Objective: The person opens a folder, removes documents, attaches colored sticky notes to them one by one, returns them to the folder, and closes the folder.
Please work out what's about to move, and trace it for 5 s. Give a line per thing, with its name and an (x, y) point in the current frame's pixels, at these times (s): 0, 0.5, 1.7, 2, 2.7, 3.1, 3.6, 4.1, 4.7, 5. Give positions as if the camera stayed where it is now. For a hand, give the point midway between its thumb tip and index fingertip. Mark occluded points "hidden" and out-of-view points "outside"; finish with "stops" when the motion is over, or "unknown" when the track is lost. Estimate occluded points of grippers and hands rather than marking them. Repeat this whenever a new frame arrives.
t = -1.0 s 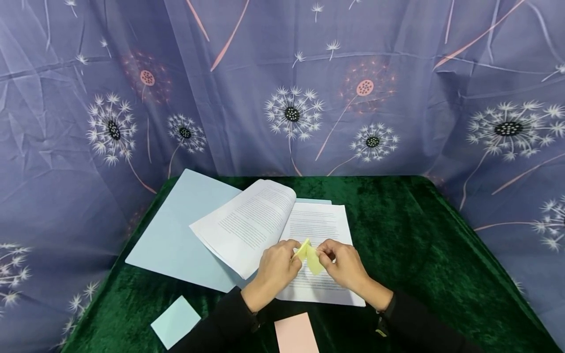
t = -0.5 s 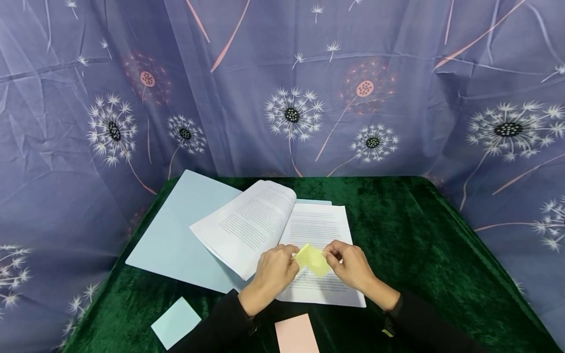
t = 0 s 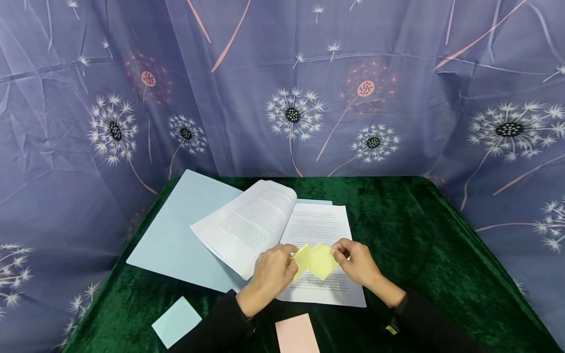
yellow sticky note pad: (300, 261) (299, 261) (278, 279) (259, 306) (253, 327) (253, 327) (257, 333) stops
yellow sticky note: (322, 261) (327, 260) (339, 253) (346, 247) (346, 246) (345, 247) (336, 243) (326, 243) (315, 243) (310, 243)
left hand: (297, 256) (293, 255) (273, 266) (258, 289) (249, 313) (256, 312) (300, 288) (302, 295) stops
right hand: (336, 252) (343, 252) (355, 246) (361, 240) (360, 235) (359, 236) (344, 230) (326, 231) (313, 249) (313, 257)

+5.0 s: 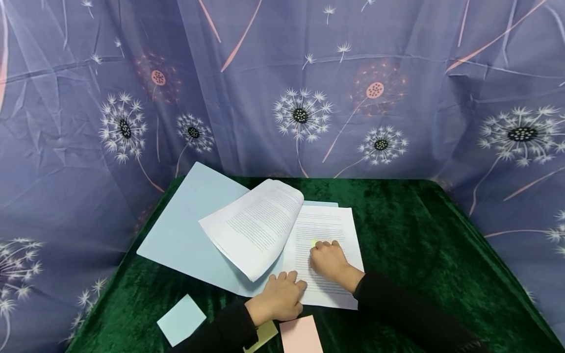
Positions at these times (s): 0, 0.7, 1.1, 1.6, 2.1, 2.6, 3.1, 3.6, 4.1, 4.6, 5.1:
yellow sticky note: (315, 244) (318, 249) (320, 252) (320, 254) (325, 253) (325, 253) (318, 255) (321, 254) (326, 254) stops
left hand: (306, 298) (308, 301) (315, 305) (314, 309) (315, 309) (315, 309) (315, 309) (315, 309) (314, 309) (313, 310) (314, 305)
right hand: (318, 259) (308, 254) (310, 257) (313, 258) (330, 257) (336, 254) (310, 257) (313, 257) (333, 259) (337, 259) (346, 256)

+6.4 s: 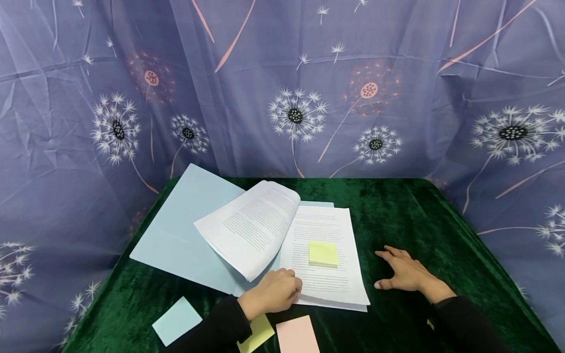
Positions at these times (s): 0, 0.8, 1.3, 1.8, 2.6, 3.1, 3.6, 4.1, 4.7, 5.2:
printed white page: (321, 254) (319, 243) (308, 230) (289, 218) (262, 212) (251, 219) (248, 222) stops
left hand: (301, 294) (295, 279) (278, 266) (267, 261) (247, 254) (229, 244) (233, 253) (239, 254) (286, 301) (289, 314)

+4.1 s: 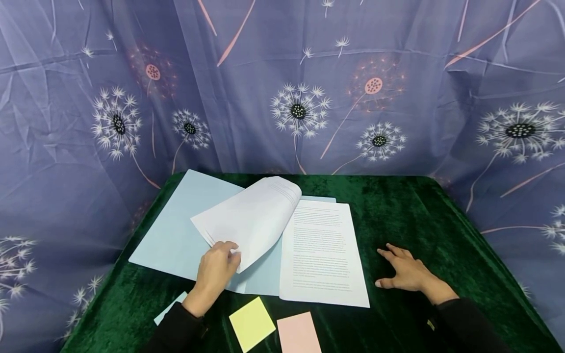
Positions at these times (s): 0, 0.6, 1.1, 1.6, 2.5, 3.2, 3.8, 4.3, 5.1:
pink sticky note pad: (298, 333) (298, 333) (298, 333) (298, 333) (297, 335) (305, 316) (315, 288) stops
left hand: (241, 251) (288, 299) (291, 311) (291, 311) (287, 304) (286, 305) (300, 289) (305, 288) (309, 289)
right hand: (381, 268) (380, 268) (378, 265) (319, 307) (299, 342) (310, 320) (322, 294) (320, 292) (312, 281)

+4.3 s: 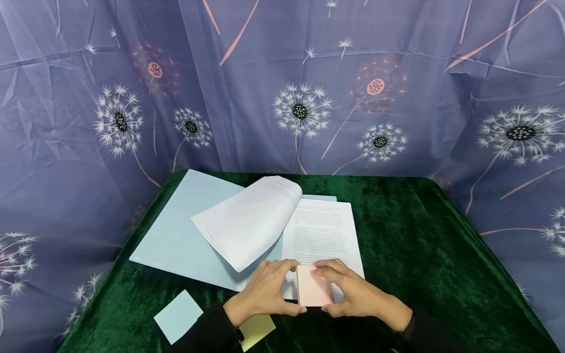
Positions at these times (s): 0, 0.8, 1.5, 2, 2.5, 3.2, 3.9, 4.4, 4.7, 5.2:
pink sticky note pad: (314, 286) (312, 285) (305, 279) (303, 280) (301, 275) (297, 276) (298, 276) stops
pink sticky note: hidden hidden (319, 274) (319, 274) (313, 271) (320, 272) (322, 268) (324, 267) (326, 265) (329, 262)
left hand: (306, 287) (310, 289) (306, 281) (304, 272) (302, 269) (297, 272) stops
right hand: (321, 291) (313, 281) (322, 271) (321, 272) (321, 273) (326, 267) (331, 261) (334, 260) (337, 258) (342, 256)

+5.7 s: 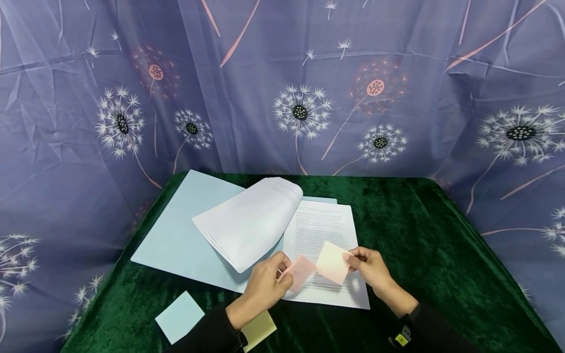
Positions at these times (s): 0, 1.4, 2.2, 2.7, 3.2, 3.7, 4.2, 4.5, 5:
pink sticky note pad: (300, 273) (305, 334) stops
pink sticky note: (334, 263) (339, 261) (338, 247) (331, 239) (324, 241) (318, 244) stops
left hand: (292, 273) (305, 325) (315, 282) (312, 287) (312, 287) (311, 287) (309, 287) (311, 273) (316, 261)
right hand: (348, 258) (352, 254) (347, 235) (335, 232) (325, 237) (318, 257) (319, 262) stops

